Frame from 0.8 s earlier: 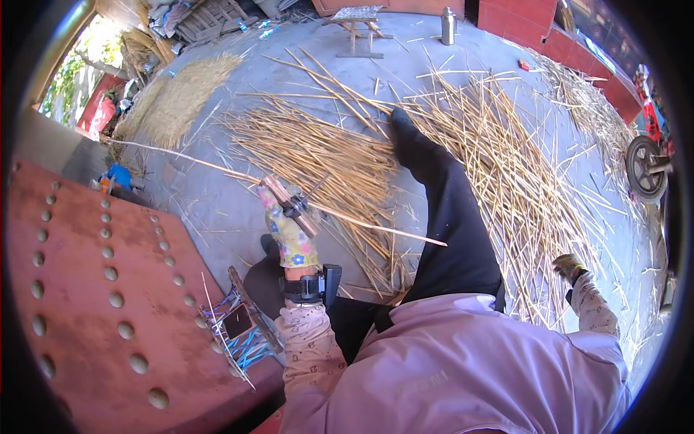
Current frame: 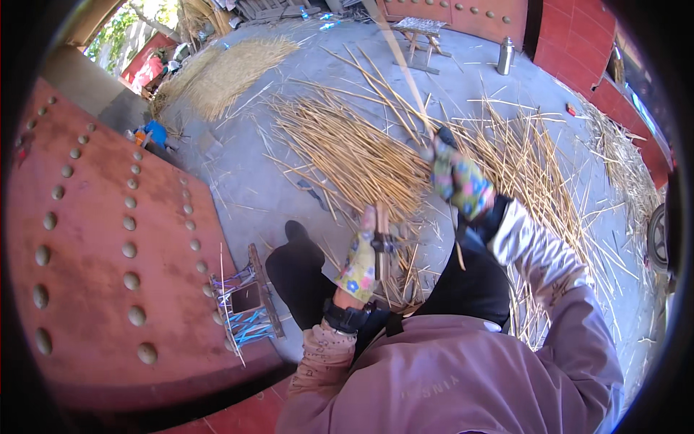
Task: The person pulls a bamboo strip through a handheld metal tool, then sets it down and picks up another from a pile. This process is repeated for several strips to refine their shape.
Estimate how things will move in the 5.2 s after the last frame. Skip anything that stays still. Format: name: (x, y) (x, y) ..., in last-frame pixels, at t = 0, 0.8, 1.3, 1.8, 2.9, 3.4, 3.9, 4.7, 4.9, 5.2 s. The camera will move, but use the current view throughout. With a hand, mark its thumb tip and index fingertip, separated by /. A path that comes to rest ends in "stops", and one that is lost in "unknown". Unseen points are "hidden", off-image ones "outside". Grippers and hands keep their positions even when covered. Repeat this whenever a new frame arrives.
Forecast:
wood and metal splitting tool: (382, 241) (397, 265) (384, 252) (393, 240) (338, 185) (297, 204) (225, 233) (288, 221) stops
long thin bamboo strip: (421, 114) (381, 147) (365, 143) (374, 152) (280, 161) (301, 209) (407, 177) hidden hidden hidden
left hand: (365, 213)/(389, 225) (384, 243)/(397, 266) (372, 216)/(387, 241) (372, 212)/(394, 235) (313, 184)/(334, 178) (276, 212)/(294, 201) (205, 238)/(216, 224) (270, 212)/(290, 215) stops
right hand: (446, 158)/(430, 167) (396, 162)/(389, 176) (386, 158)/(361, 155) (403, 182)/(372, 180) (437, 229)/(434, 223) (453, 248)/(445, 249) (520, 228)/(517, 226) (375, 240)/(372, 226) (380, 237)/(382, 229) (385, 238)/(389, 239)

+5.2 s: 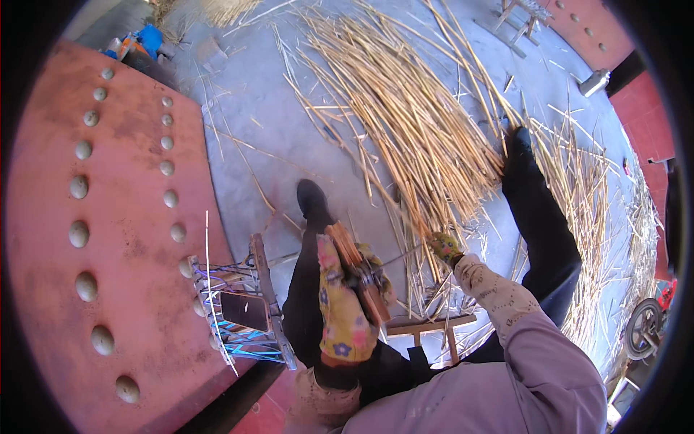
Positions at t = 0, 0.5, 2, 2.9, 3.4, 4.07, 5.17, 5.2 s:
wood and metal splitting tool: (359, 273) (417, 279) (495, 385) (508, 372) (503, 360) (497, 348) (499, 337) (498, 335)
long slightly curved bamboo strip: hidden (466, 154) (600, 259) (600, 246) (592, 228) (574, 225) (551, 197) (549, 195)
left hand: (324, 248)/(360, 249) (407, 251)/(428, 255) (504, 369)/(511, 361) (529, 347)/(530, 334) (516, 339)/(520, 332) (507, 325)/(507, 337) (489, 305)/(496, 314) (494, 305)/(495, 316)
right hand: (429, 241)/(431, 240) (480, 242)/(462, 253) (597, 313)/(582, 295) (484, 399)/(485, 394) (540, 370)/(534, 371) (472, 365)/(478, 355) (514, 284)/(525, 276) (513, 284)/(524, 275)

